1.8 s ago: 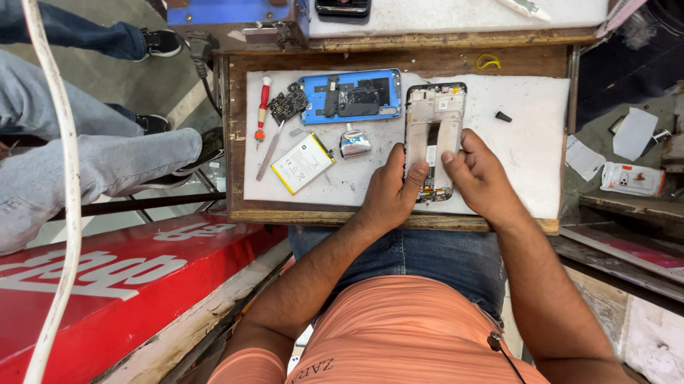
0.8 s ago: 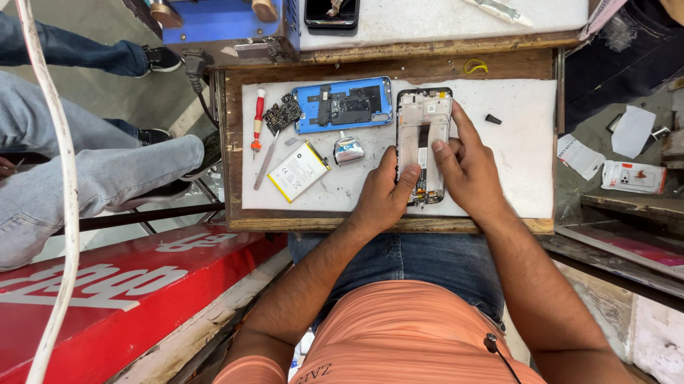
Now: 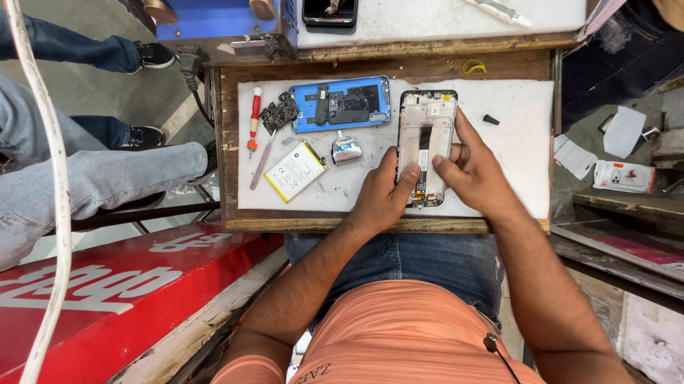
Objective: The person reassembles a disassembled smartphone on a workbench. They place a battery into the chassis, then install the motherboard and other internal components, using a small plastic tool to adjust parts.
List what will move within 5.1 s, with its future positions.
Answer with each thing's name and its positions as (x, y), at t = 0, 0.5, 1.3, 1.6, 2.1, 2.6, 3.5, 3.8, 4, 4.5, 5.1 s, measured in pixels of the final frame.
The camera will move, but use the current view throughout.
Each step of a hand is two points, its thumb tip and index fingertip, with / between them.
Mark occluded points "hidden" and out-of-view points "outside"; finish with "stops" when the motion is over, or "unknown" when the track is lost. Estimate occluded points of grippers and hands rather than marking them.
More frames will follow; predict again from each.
right hand: (435, 162)/(455, 102) (436, 155)/(450, 105) (433, 156)/(445, 101) (435, 157)/(444, 104) (435, 154)/(442, 104) (439, 159)/(462, 84) (441, 161)/(459, 91) stops

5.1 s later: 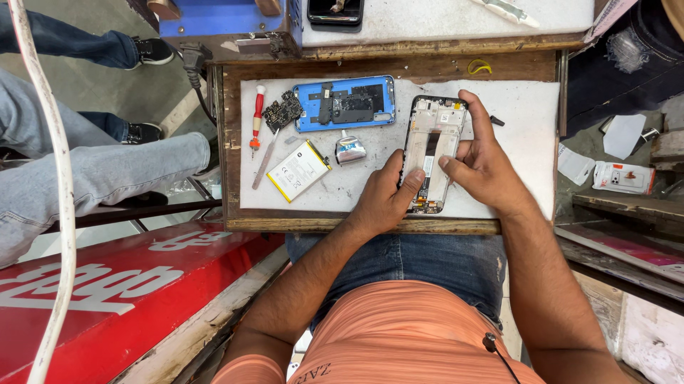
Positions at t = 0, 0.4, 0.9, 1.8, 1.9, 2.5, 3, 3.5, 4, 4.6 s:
phone chassis frame: (433, 153) (434, 153) (434, 153) (434, 154) (434, 154) (427, 149) (429, 152) (417, 146) stops
left hand: (420, 171)/(416, 169) (421, 171)/(417, 168) (420, 171)/(419, 168) (420, 172)/(419, 169) (421, 172)/(417, 170) (415, 170)/(415, 164) (411, 173)/(404, 165) (411, 169)/(406, 156) (415, 172)/(408, 156) (417, 168)/(409, 161)
right hand: (444, 165)/(467, 93) (446, 160)/(469, 93) (449, 160)/(466, 93) (448, 154)/(468, 96) (446, 161)/(469, 97) (440, 166)/(473, 96) (447, 179)/(449, 133) (429, 155)/(437, 112) (431, 155)/(436, 118) (448, 142)/(427, 130)

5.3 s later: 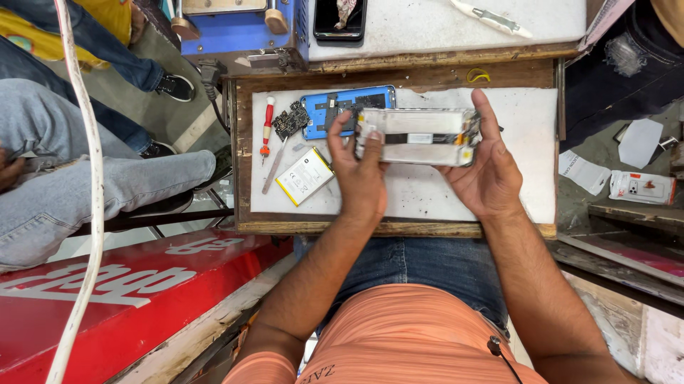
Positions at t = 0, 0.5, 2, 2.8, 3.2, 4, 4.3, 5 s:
phone chassis frame: (417, 137) (475, 155) stops
left hand: (377, 137)/(350, 119) (436, 177)/(436, 171) (446, 166)/(439, 165) (448, 167)/(437, 167) (446, 169)/(437, 159) (453, 156)/(439, 153) (445, 176)/(438, 171) (437, 187)/(431, 173)
right hand: (502, 145)/(476, 94) (487, 147)/(455, 126) (481, 144)/(451, 129) (480, 148)/(457, 126) (479, 147)/(450, 131) (480, 149)/(454, 132) (482, 148)/(456, 130) (483, 156)/(478, 116)

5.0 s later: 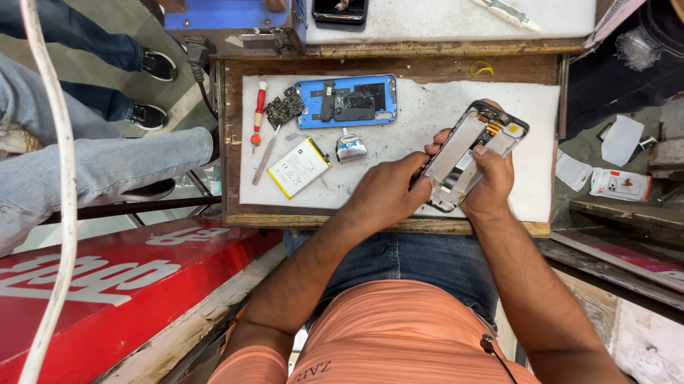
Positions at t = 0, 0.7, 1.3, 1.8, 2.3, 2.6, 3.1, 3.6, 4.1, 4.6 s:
phone chassis frame: (471, 155) (511, 151) (498, 149) (452, 178) (462, 140) (463, 137) (470, 131) (457, 137) stops
silver glue tube: (351, 147) (351, 147) (351, 147) (351, 147) (351, 147) (351, 147) (351, 147) (357, 153) (412, 167) (414, 173)
left hand: (432, 182)/(426, 167) (452, 210)/(453, 161) (436, 182)/(429, 161) (418, 183)/(420, 156) (317, 119)/(301, 91) (310, 188)/(292, 149) (333, 169)/(315, 136) (361, 164)/(363, 136) (414, 181)/(419, 156) (418, 186)/(421, 160)
right hand: (479, 152)/(475, 110) (561, 163)/(546, 106) (569, 138)/(498, 115) (518, 141)/(458, 138) (490, 127)/(440, 107) (488, 126)/(444, 103) (493, 120)/(454, 97) (479, 121)/(440, 102) (475, 122)/(436, 107) (478, 124)/(434, 107)

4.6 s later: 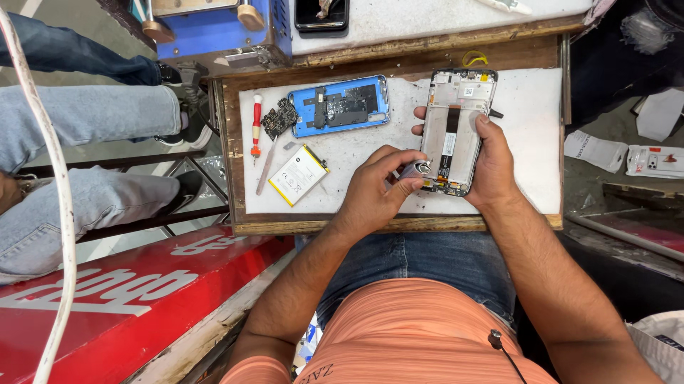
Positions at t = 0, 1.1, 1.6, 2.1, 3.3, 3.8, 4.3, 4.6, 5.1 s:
silver glue tube: (416, 171) (417, 154) (419, 140) (422, 145) (446, 140) (444, 161) (445, 170) (449, 163) (441, 140)
left hand: (424, 183)/(425, 156) (425, 166)/(426, 137) (426, 153)/(427, 123) (429, 158)/(429, 129) (454, 156)/(454, 124) (453, 174)/(452, 143) (454, 185)/(455, 156) (458, 173)/(458, 143) (443, 164)/(448, 124)
right hand: (480, 115)/(436, 100) (476, 117)/(430, 105) (487, 115)/(443, 112) (498, 115)/(440, 107) (506, 113)/(444, 103) (510, 110)/(439, 99) (510, 109)/(442, 97) (508, 111)/(439, 100) (513, 106)/(457, 99)

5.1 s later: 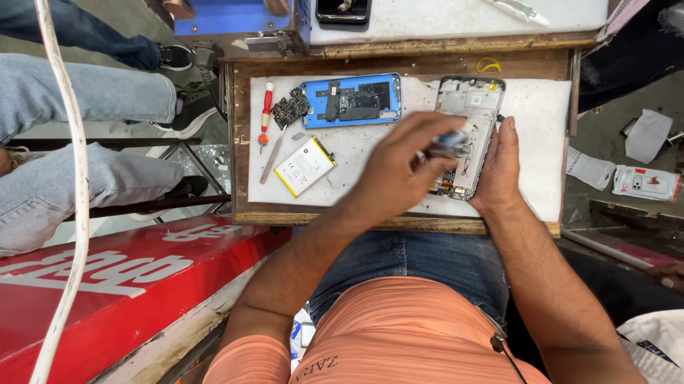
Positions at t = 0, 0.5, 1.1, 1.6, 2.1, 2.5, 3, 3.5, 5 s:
phone chassis frame: (466, 138) (486, 126) (471, 135) (448, 147) (449, 145) (457, 142) (458, 143) (463, 137) (464, 128)
silver glue tube: (449, 142) (395, 150) stops
white and yellow phone battery: (305, 165) (305, 165) (315, 166) (429, 97) (449, 147) (454, 160) (452, 158) (454, 150) (455, 141)
left hand: (448, 166)/(456, 127) (356, 170)/(345, 130) (304, 167)/(296, 157) (412, 108)/(409, 109) (430, 152)/(426, 107) (439, 160)/(440, 117) (433, 154)/(416, 107) (444, 188)/(411, 124) (399, 163)/(387, 126)
right hand: (517, 115)/(462, 104) (540, 112)/(479, 89) (523, 116)/(458, 97) (497, 128)/(433, 120) (501, 126)/(441, 119) (507, 119)/(452, 110) (465, 139)/(444, 110) (471, 132)/(452, 101) (450, 147)/(454, 122)

